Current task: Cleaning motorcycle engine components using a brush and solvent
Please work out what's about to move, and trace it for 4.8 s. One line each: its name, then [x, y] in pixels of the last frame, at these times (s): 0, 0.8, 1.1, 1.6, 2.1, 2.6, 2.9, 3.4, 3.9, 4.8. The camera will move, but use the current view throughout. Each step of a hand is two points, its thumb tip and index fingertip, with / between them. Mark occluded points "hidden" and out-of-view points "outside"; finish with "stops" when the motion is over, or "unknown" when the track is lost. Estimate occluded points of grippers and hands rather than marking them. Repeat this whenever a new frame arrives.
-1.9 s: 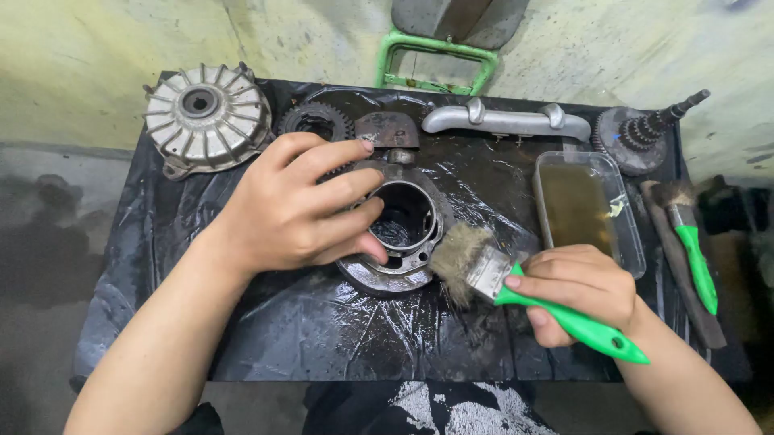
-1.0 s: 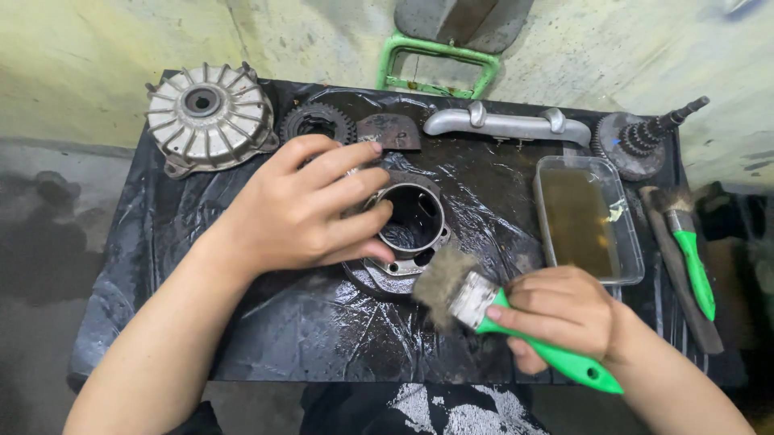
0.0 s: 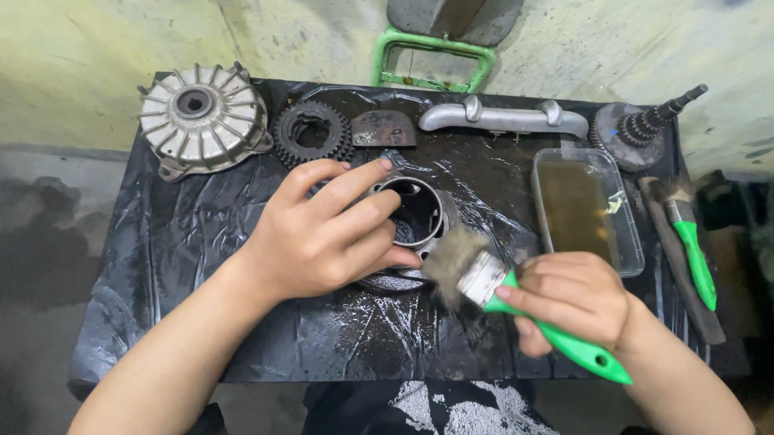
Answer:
green-handled paintbrush with frayed bristles: [514, 298] [506, 310] [493, 317] [505, 300] [499, 317] [505, 314] [527, 280] [526, 270] [529, 260] [542, 275]
left hand: [425, 264]/[375, 235] [402, 232]/[374, 211] [413, 241]/[371, 226] [411, 252]/[374, 230] stops
right hand: [517, 314]/[500, 289] [513, 329]/[491, 301] [501, 332]/[484, 304] [512, 318]/[493, 292] [507, 336]/[483, 308] [510, 333]/[491, 307] [528, 295]/[514, 270] [527, 284]/[516, 259] [534, 269]/[517, 242] [541, 284]/[526, 264]

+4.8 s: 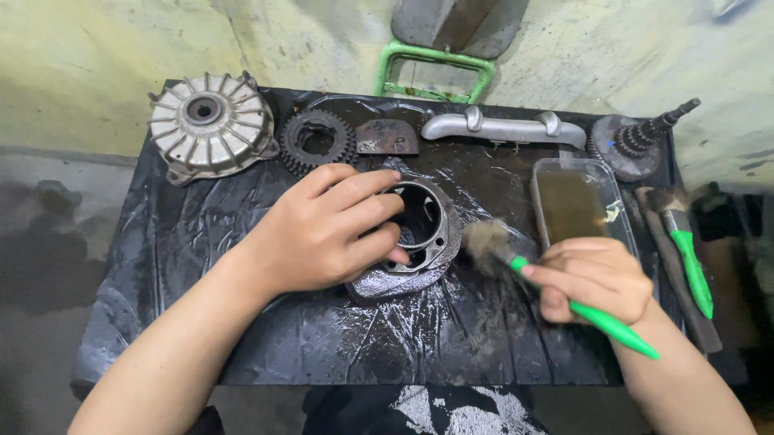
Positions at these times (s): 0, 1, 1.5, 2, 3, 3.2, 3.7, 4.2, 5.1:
green-handled paintbrush with frayed bristles: [542, 279] [500, 301] [501, 292] [515, 263] [524, 291] [530, 275] [519, 295] [516, 274] [533, 263]
left hand: [418, 256]/[380, 237] [403, 252]/[378, 215] [421, 250]/[376, 224] [403, 230]/[384, 194] [416, 264]/[388, 219] [419, 263]/[393, 213] [417, 253]/[378, 221] [397, 231]/[382, 190] [425, 248]/[372, 229]
right hand: [541, 287]/[526, 268] [485, 329]/[490, 310] [487, 322]/[489, 306] [513, 282]/[512, 256] [523, 308]/[513, 289] [530, 289]/[521, 273] [524, 311]/[505, 288] [516, 294]/[507, 266] [526, 278]/[525, 261]

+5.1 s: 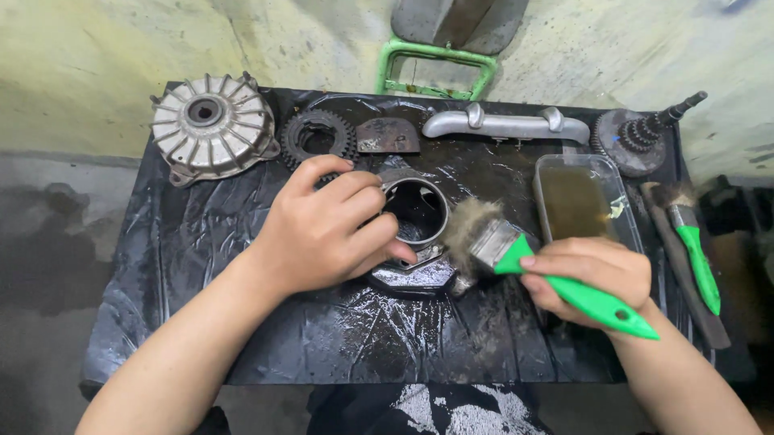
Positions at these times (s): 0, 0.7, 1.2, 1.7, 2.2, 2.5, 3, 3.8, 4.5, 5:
green-handled paintbrush with frayed bristles: [533, 263] [525, 288] [524, 278] [518, 300] [524, 271] [524, 275] [523, 277] [510, 312] [527, 263] [523, 270]
right hand: [527, 278]/[525, 261] [531, 303]/[512, 281] [528, 298]/[513, 269] [526, 316]/[502, 296] [526, 287]/[512, 263] [525, 294]/[510, 269] [528, 295]/[510, 272] [518, 332]/[495, 307] [529, 274]/[515, 253] [525, 288]/[512, 261]

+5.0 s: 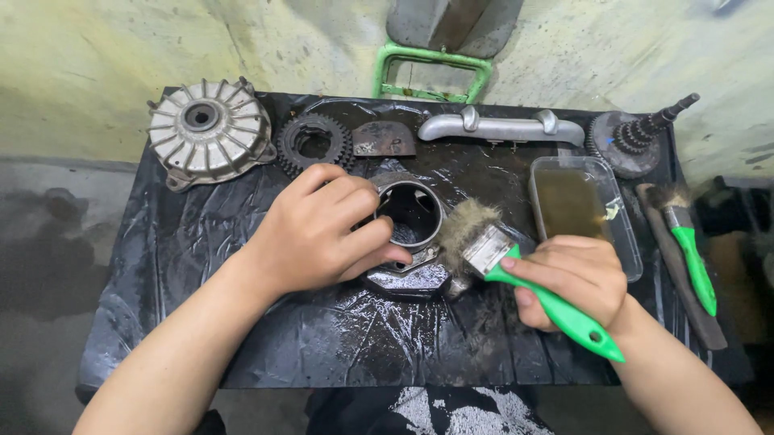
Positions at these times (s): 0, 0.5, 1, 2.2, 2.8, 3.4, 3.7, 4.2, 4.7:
green-handled paintbrush with frayed bristles: [518, 271] [517, 271] [514, 279] [505, 298] [519, 275] [512, 285] stops
left hand: [416, 258]/[368, 232] [418, 257]/[367, 234] [417, 256]/[367, 233] [416, 257]/[370, 230] [416, 257]/[370, 232] [417, 257]/[367, 233] [416, 256]/[368, 232] [417, 256]/[369, 232] [415, 260]/[405, 202]
right hand: [520, 288]/[506, 261] [518, 290]/[505, 266] [508, 293]/[500, 268] [506, 312]/[491, 287] [520, 293]/[506, 266] [511, 302]/[499, 275] [513, 307]/[497, 283] stops

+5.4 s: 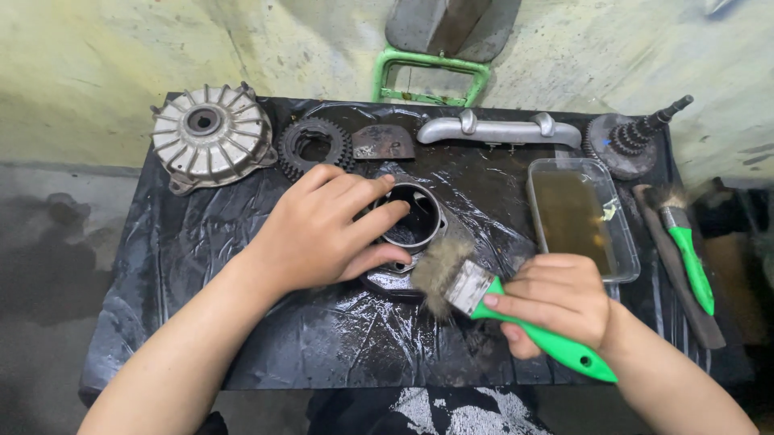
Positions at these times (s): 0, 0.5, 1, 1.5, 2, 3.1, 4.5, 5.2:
green-handled paintbrush with frayed bristles: [503, 306] [503, 307] [503, 306] [504, 305] [505, 307] [516, 288] [511, 291] [507, 304]
right hand: [505, 323]/[486, 299] [505, 328]/[486, 299] [504, 326]/[488, 299] [504, 323]/[487, 296] [507, 324]/[488, 297] [518, 303]/[503, 278] [513, 305]/[498, 281] [509, 324]/[490, 298]

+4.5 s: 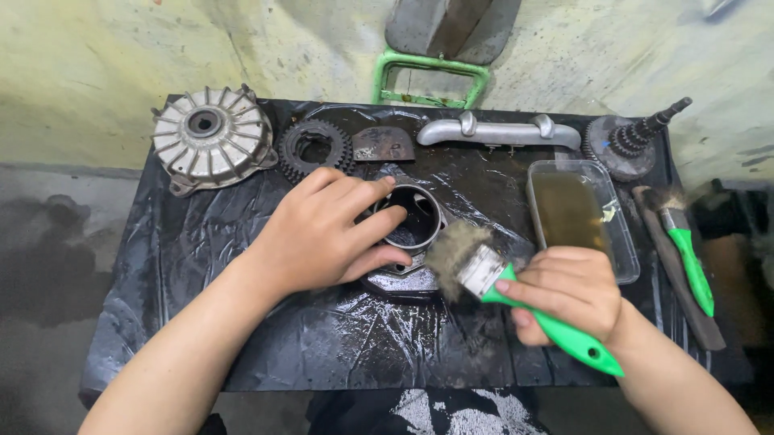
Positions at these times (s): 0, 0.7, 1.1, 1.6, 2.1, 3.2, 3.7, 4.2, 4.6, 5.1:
green-handled paintbrush with frayed bristles: [512, 292] [507, 305] [505, 298] [508, 297] [503, 311] [500, 313] [513, 293] [512, 288] [514, 289] [511, 295]
right hand: [514, 306]/[499, 283] [509, 326]/[490, 299] [511, 319]/[491, 291] [508, 315]/[494, 289] [508, 332]/[488, 302] [505, 332]/[485, 306] [514, 310]/[498, 284] [514, 304]/[500, 280] [515, 304]/[500, 280] [513, 311]/[497, 287]

